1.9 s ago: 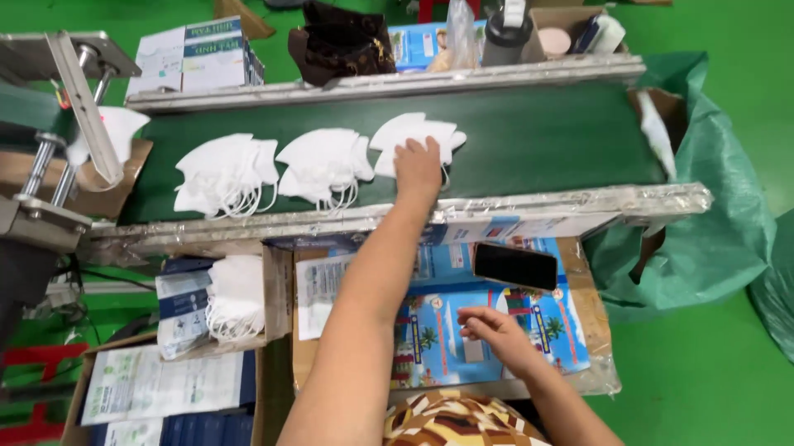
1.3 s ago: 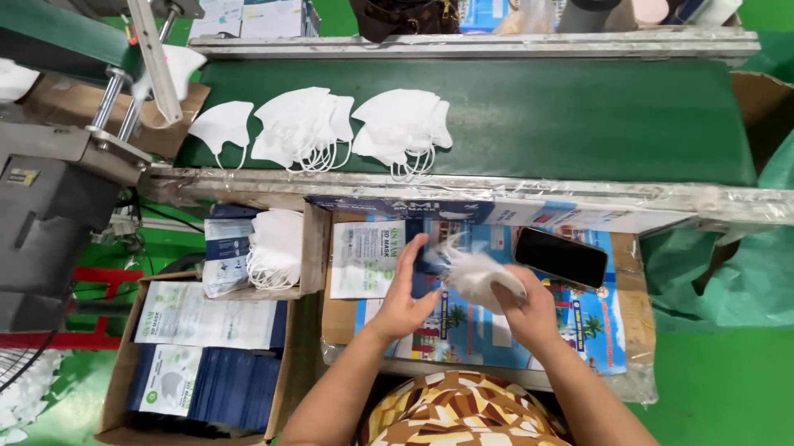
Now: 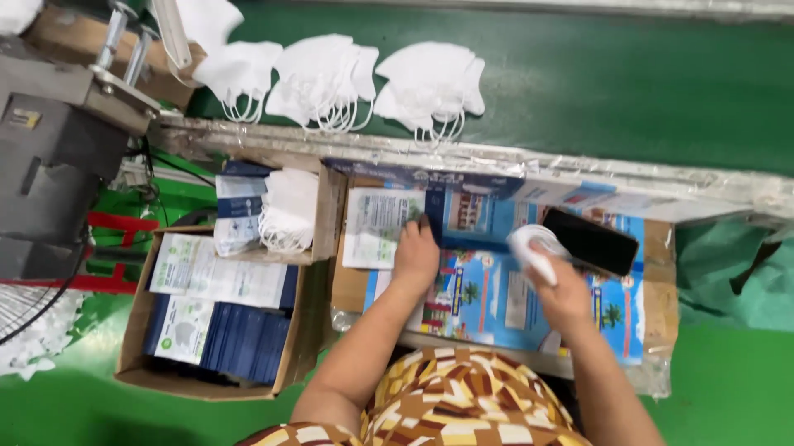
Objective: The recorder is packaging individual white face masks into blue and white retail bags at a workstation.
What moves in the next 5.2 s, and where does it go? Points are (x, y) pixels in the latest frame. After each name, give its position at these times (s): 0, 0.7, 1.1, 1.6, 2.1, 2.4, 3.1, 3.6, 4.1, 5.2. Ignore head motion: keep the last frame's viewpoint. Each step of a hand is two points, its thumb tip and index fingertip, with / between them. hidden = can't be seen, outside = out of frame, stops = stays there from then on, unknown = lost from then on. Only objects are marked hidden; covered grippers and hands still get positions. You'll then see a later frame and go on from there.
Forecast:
stack of white face masks: (536, 250) (495, 253) (514, 260) (494, 258) hidden hidden hidden hidden hidden hidden
stack of white face masks: (431, 85) (431, 85) (431, 85) (431, 85) (431, 85) (431, 85) (430, 62) (500, 224) (476, 269) (488, 261)
blue and white retail bag: (387, 228) (393, 223) (437, 238) (469, 308) (467, 310) (469, 312) (558, 188) (744, 87) (744, 87) hidden
left hand: (429, 234)/(426, 216) (434, 214)/(425, 215) (479, 268)/(470, 266) (470, 251)/(464, 251) (477, 266)/(471, 263) (484, 278)/(477, 272) (465, 97)/(441, 45) (463, 232)/(475, 220) (461, 283)/(486, 237) (439, 229)/(433, 218)
right hand: (529, 272)/(532, 249) (504, 281)/(497, 261) (501, 254)/(507, 251) (493, 285)/(485, 260) (495, 284)/(495, 268) (490, 281)/(490, 278) (579, 232)/(578, 222) (527, 244)/(551, 192) (485, 281)/(508, 238) (506, 277)/(496, 256)

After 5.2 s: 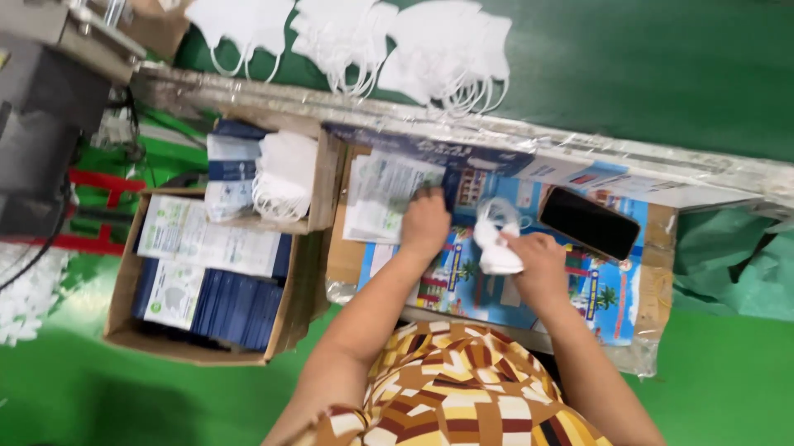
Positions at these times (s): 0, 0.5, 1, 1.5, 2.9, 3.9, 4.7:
stack of white face masks: (499, 240) (497, 251) (505, 258) (500, 248) hidden hidden hidden
stack of white face masks: (447, 53) (447, 53) (447, 53) (447, 53) (455, 43) (487, 235) (527, 223)
blue and white retail bag: (395, 198) (509, 214) (540, 242) (534, 303) (737, 57) stops
left hand: (441, 208)/(436, 195) (478, 248)/(470, 246) (496, 270)/(492, 260) (469, 234)/(464, 232) (505, 91)/(458, 30) (464, 263)/(483, 207) (430, 223)/(429, 200)
right hand: (508, 259)/(500, 237) (495, 245)/(503, 236) (496, 264)/(496, 254) (503, 276)/(494, 253) (577, 215)/(572, 195) (485, 260)/(514, 208) (532, 241)/(537, 218)

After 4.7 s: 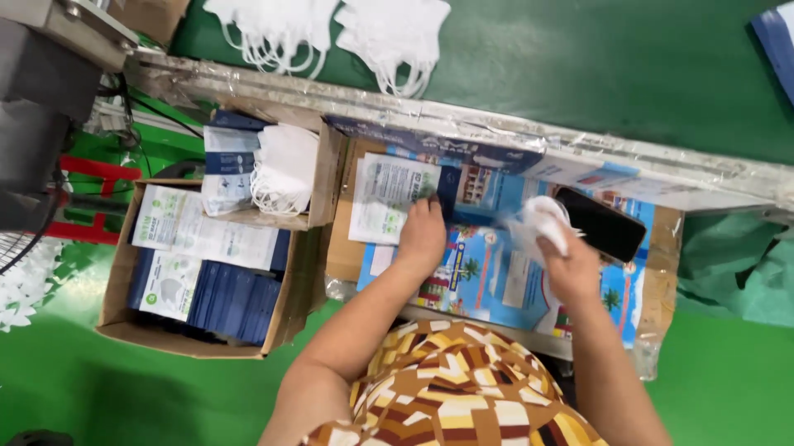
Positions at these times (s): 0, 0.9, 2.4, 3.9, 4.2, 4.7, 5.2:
stack of white face masks: (543, 227) (478, 238) hidden hidden hidden hidden hidden
stack of white face masks: (393, 35) (393, 35) (393, 35) (393, 35) (474, 33) (550, 203) (509, 241)
blue and white retail bag: (399, 199) (435, 191) (467, 276) (551, 218) outside stops
left hand: (434, 219)/(434, 196) (474, 240)/(462, 226) (487, 248)/(483, 240) (496, 181)/(495, 166) (512, 81)/(486, 12) (518, 219)/(520, 182) (494, 239)/(515, 202)
right hand: (539, 241)/(545, 217) (485, 245)/(489, 233) (493, 254)/(491, 249) (583, 233)/(573, 233) (562, 222)/(548, 207) (549, 229)/(587, 182) (495, 256)/(508, 226)

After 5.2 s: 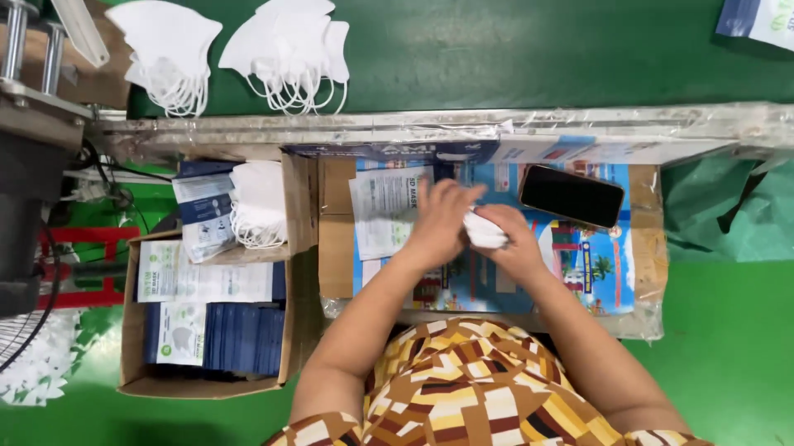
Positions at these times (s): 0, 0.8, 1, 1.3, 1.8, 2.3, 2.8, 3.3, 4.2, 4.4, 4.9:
stack of white face masks: (485, 228) (478, 226) (474, 224) (472, 225) (473, 224) (486, 208) (473, 202) (439, 276) (469, 237) hidden hidden
blue and white retail bag: (395, 211) (377, 199) (372, 200) (371, 201) (372, 202) (429, 195) (437, 203) (426, 199) (441, 281) (446, 284) (453, 286)
left hand: (469, 228)/(481, 188) (422, 202)/(415, 195) (426, 204)/(414, 191) (423, 199)/(414, 192) (428, 201)/(416, 190) (446, 212)/(441, 210) (437, 210)/(434, 199) (446, 214)/(437, 211) (444, 226)/(436, 223) (466, 244)/(461, 244) (470, 251)/(466, 246)
right hand: (473, 245)/(480, 214) (499, 242)/(487, 213) (495, 243)/(479, 222) (492, 245)/(477, 223) (488, 245)/(476, 223) (488, 210)/(479, 226) (461, 215)/(457, 226) (461, 275)/(452, 257) (464, 260)/(456, 249) (459, 282)/(452, 273) (478, 251)/(477, 247)

